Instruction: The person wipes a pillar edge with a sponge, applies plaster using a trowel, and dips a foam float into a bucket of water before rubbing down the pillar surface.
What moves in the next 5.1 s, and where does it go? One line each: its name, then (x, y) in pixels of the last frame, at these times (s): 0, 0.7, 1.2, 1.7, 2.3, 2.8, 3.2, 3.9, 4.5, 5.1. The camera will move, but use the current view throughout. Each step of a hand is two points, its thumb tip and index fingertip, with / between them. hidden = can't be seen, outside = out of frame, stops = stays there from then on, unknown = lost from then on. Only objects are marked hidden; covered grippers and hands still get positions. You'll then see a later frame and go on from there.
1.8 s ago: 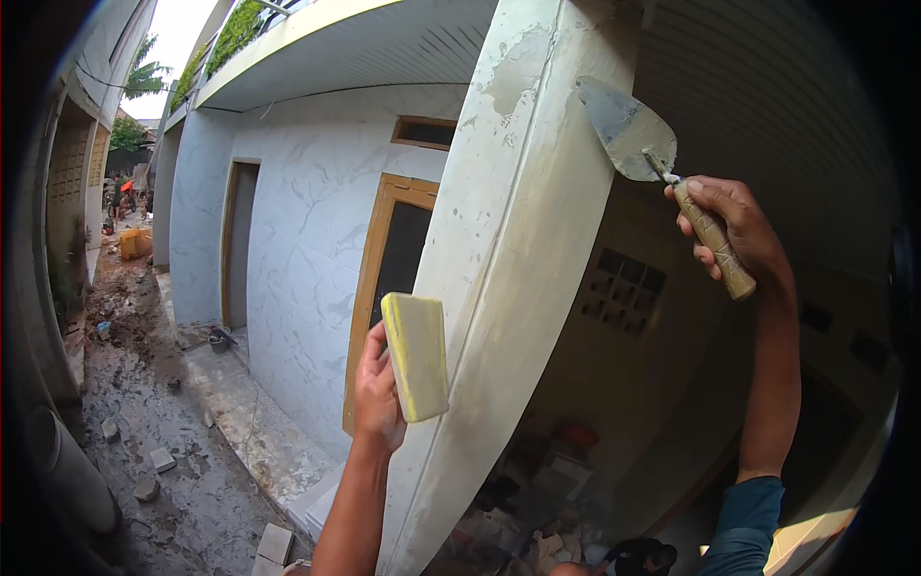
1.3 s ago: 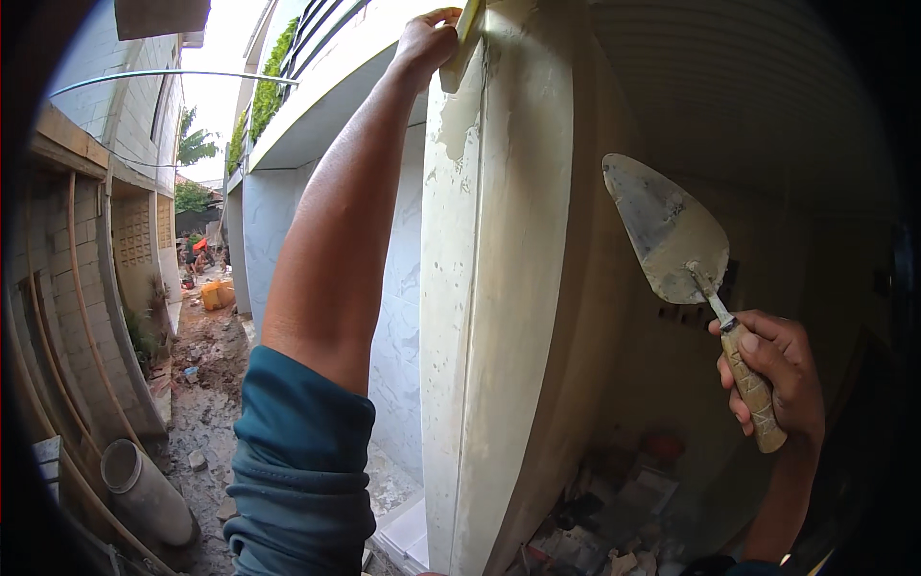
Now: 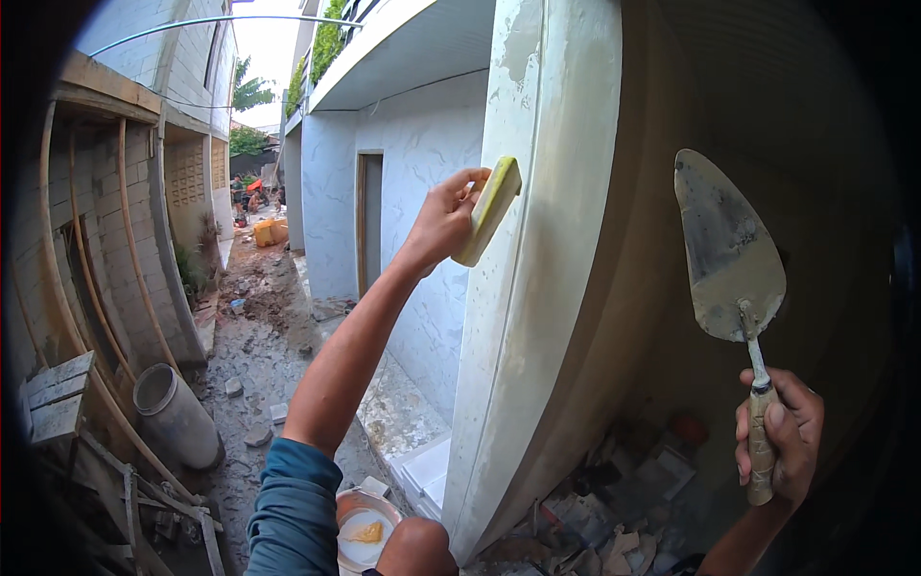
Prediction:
yellow foam float: (488, 212) (468, 107) (451, 219) (462, 381) (468, 407) (465, 412) (461, 415) (452, 417) (485, 161) (488, 120)
steel trowel with wooden handle: (745, 311) (568, 101) (560, 79) (581, 41) (582, 51) (617, 20) (597, 108) (597, 249) (701, 242) (751, 365)
left hand: (481, 181)/(492, 167) (449, 104)/(464, 86) (426, 224)/(447, 203) (439, 382)/(460, 360) (450, 404)/(465, 383) (449, 408)/(461, 388) (448, 411)/(457, 389) (441, 412)/(450, 393) (462, 149)/(476, 126) (476, 118)/(491, 78)
right hand: (783, 400)/(749, 373) (573, 139)/(595, 160) (554, 88)/(566, 111) (576, 30)/(594, 56) (596, 33)/(595, 59) (628, 8)/(636, 34) (628, 85)/(621, 116) (631, 244)/(642, 273) (751, 293)/(718, 290) (774, 435)/(750, 413)

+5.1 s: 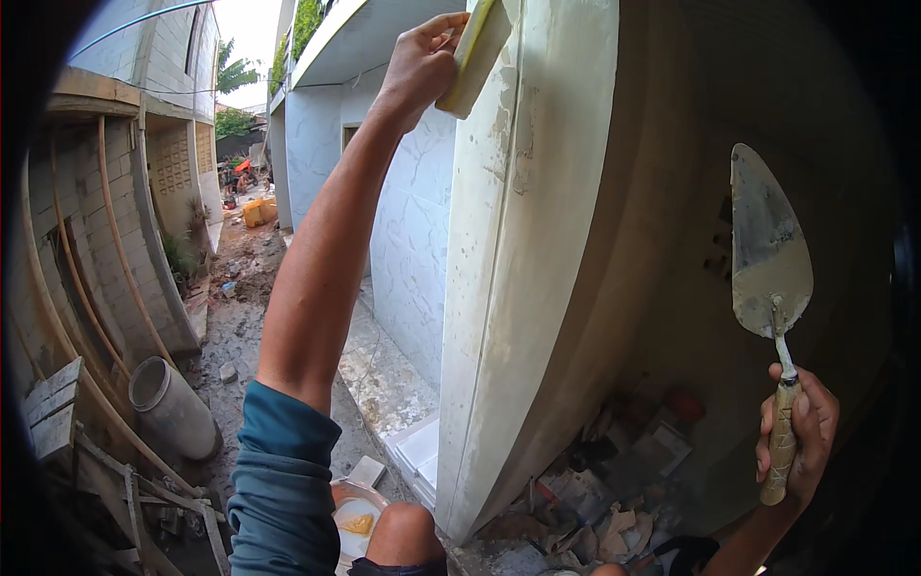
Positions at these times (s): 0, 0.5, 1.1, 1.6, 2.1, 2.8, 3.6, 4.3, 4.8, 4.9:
yellow foam float: (476, 55) (489, 67) (448, 236) outside (462, 86) (457, 162) (463, 136) (504, 17) (474, 280) (470, 232)
steel trowel with wooden handle: (777, 310) (776, 342) (764, 371) (761, 336) (764, 340) (764, 338) (769, 342) (765, 352) (756, 343) (759, 347)
left hand: (463, 52)/(478, 14) (479, 59)/(502, 30) (435, 208)/(455, 190) outside (441, 68)/(446, 46) (441, 133)/(448, 113) (456, 101)/(471, 91) outside (456, 261)/(471, 243) (453, 215)/(465, 194)
right hand: (808, 387)/(778, 365) (802, 418)/(776, 394) (786, 439)/(760, 418) (791, 414)/(759, 390) (790, 413)/(756, 392) (794, 411)/(761, 392) (792, 416)/(763, 394) (790, 422)/(767, 399) (787, 409)/(754, 387) (790, 414)/(757, 391)

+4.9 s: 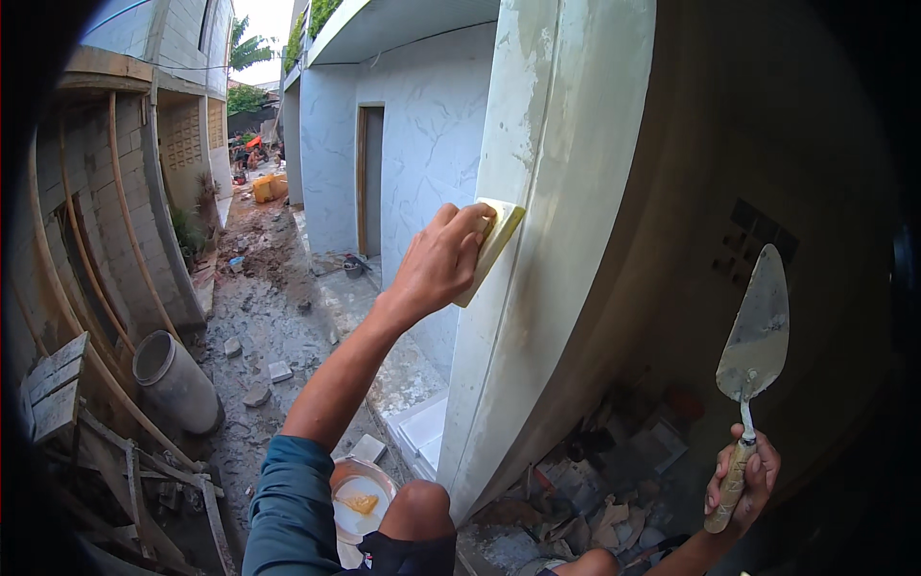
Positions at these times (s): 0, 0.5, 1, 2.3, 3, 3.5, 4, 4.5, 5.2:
yellow foam float: (491, 249) (521, 131) (505, 117) (509, 73) (496, 271) (478, 314) (528, 353) (518, 372) (432, 456)
steel trowel with wooden handle: (745, 386) (743, 393) (736, 396) (733, 399) (737, 411) (732, 412) (725, 412) (638, 376) (572, 359)
left hand: (476, 232)/(489, 211) (500, 126)/(511, 113) (488, 133)/(499, 111) (493, 87)/(499, 62) (474, 274)/(489, 250) (470, 314)/(480, 290) (517, 357)/(528, 335) (506, 378)/(510, 357) (424, 450)/(419, 429)
right hand: (762, 452)/(738, 424) (761, 450)/(737, 427) (760, 450)/(735, 429) (758, 448)/(730, 434) (761, 453)/(735, 438) (758, 455)/(731, 442) (754, 460)/(726, 444) (624, 424)/(624, 414) (562, 383)/(571, 399)

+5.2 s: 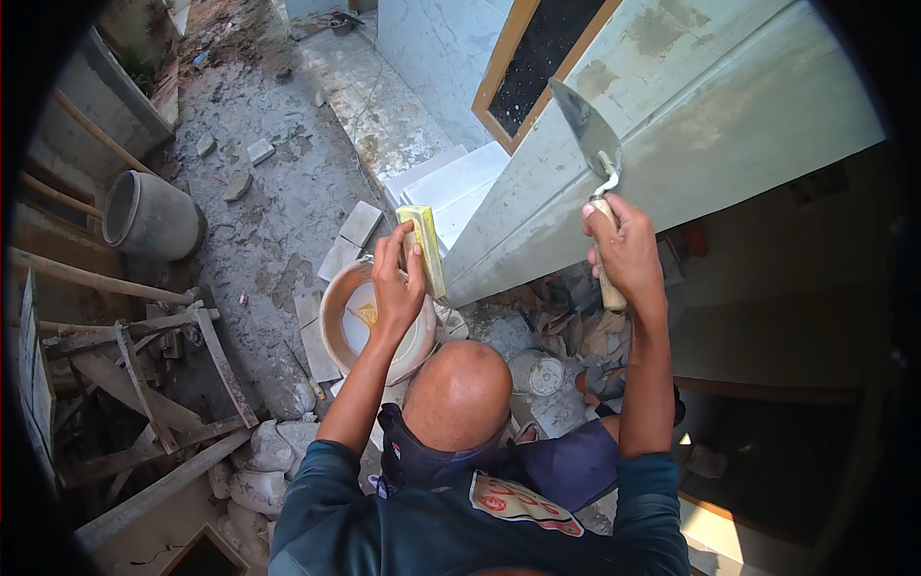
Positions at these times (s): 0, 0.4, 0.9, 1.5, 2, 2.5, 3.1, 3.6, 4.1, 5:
yellow foam float: (422, 252) (426, 261) (450, 226) (462, 181) (464, 206) (495, 181) (542, 123) (509, 189) (599, 53) (594, 90)
steel trowel with wooden handle: (606, 176) (577, 235) (612, 172) (544, 220) (544, 214) (610, 201) (752, 237) (663, 109) (683, 100) (755, 324)
left hand: (413, 244)/(409, 219) (414, 252)/(409, 228) (445, 217)/(441, 191) (452, 171)/(446, 146) (452, 195)/(445, 171) (484, 168)/(481, 144) (536, 127)/(539, 104) (493, 182)/(495, 159) (587, 54)/(595, 23) (594, 76)/(606, 56)
right hand: (589, 202)/(593, 220) (561, 251)/(570, 261) (589, 206)/(591, 214) (533, 247)/(542, 255) (524, 238)/(532, 248) (596, 224)/(596, 242) (719, 295)/(709, 257) (629, 141)/(627, 167) (671, 125)/(652, 146) (716, 391)/(712, 346)

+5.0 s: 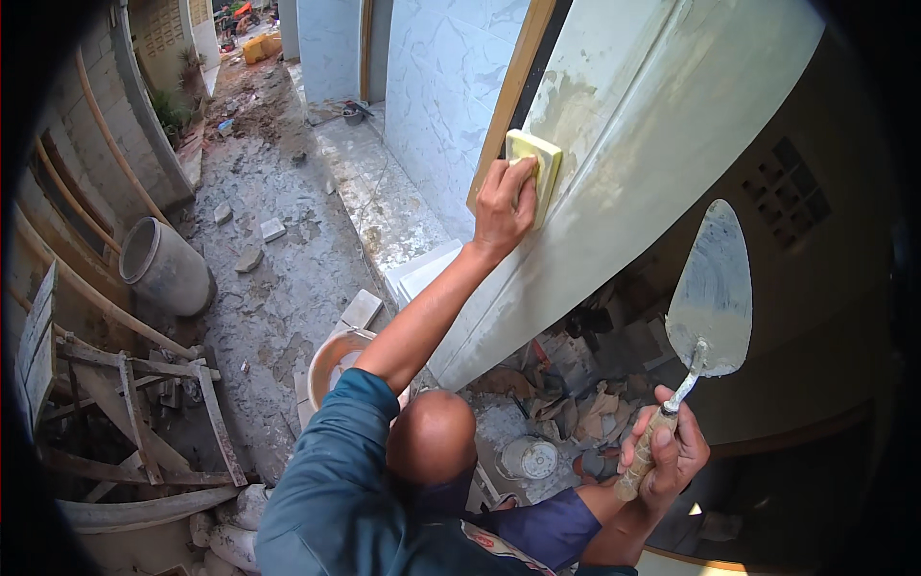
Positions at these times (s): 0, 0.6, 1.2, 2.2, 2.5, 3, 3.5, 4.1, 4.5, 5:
yellow foam float: (534, 176) (494, 253) (481, 288) (448, 318) (343, 352) (339, 369) (410, 123) (485, 199) outside (491, 200)
steel trowel with wooden handle: (698, 353) (680, 385) (688, 405) (681, 417) (681, 415) (658, 403) (658, 385) (648, 376) (656, 384) (652, 383)
left hand: (534, 164)/(541, 144) (491, 234)/(486, 219) (471, 269)/(465, 258) (442, 304)/(433, 292) (339, 342)/(332, 327) (339, 371)/(330, 352) (397, 122)/(399, 83) (488, 178)/(480, 155) outside (486, 187)/(488, 161)
right hand: (664, 423)/(659, 385) (652, 452)/(650, 415) (658, 462)/(655, 429) (654, 470)/(654, 439) (652, 469)/(650, 438) (636, 458)/(633, 434) (639, 433)/(631, 408) (631, 421)/(625, 397) stops

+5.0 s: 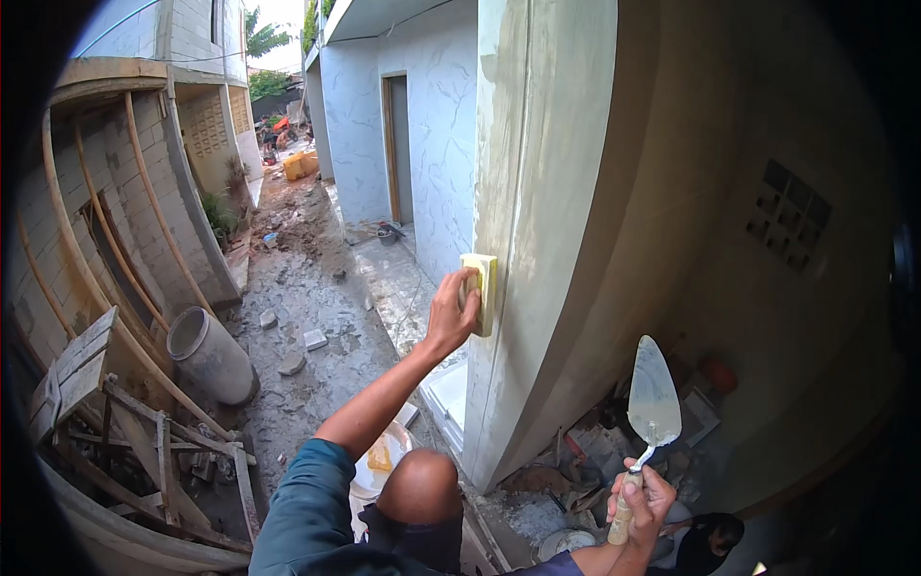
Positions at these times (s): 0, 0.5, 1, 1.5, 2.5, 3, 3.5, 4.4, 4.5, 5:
yellow foam float: (481, 294) (505, 9) (499, 40) (504, 265) (487, 364) (491, 341) (494, 320) (493, 241) (484, 333) outside
steel trowel with wooden handle: (651, 435) (638, 435) (642, 443) (662, 457) (660, 455) (649, 456) (639, 448) (657, 415) (654, 413) (673, 395)
left hand: (476, 284)/(474, 262) (494, 3)/outside (491, 13)/outside (485, 259)/(506, 235) (483, 361)/(486, 339) (520, 121)/(505, 101) (483, 311)/(474, 300) (482, 231)/(474, 223) (476, 313)/(468, 307) outside
right hand: (631, 481)/(628, 458) (620, 476)/(619, 457) (621, 484)/(620, 465) (640, 503)/(641, 480) (637, 501)/(638, 477) (627, 505)/(630, 479) (621, 493)/(620, 472) (640, 457)/(632, 441) (636, 456)/(630, 439) (656, 438)/(647, 441)

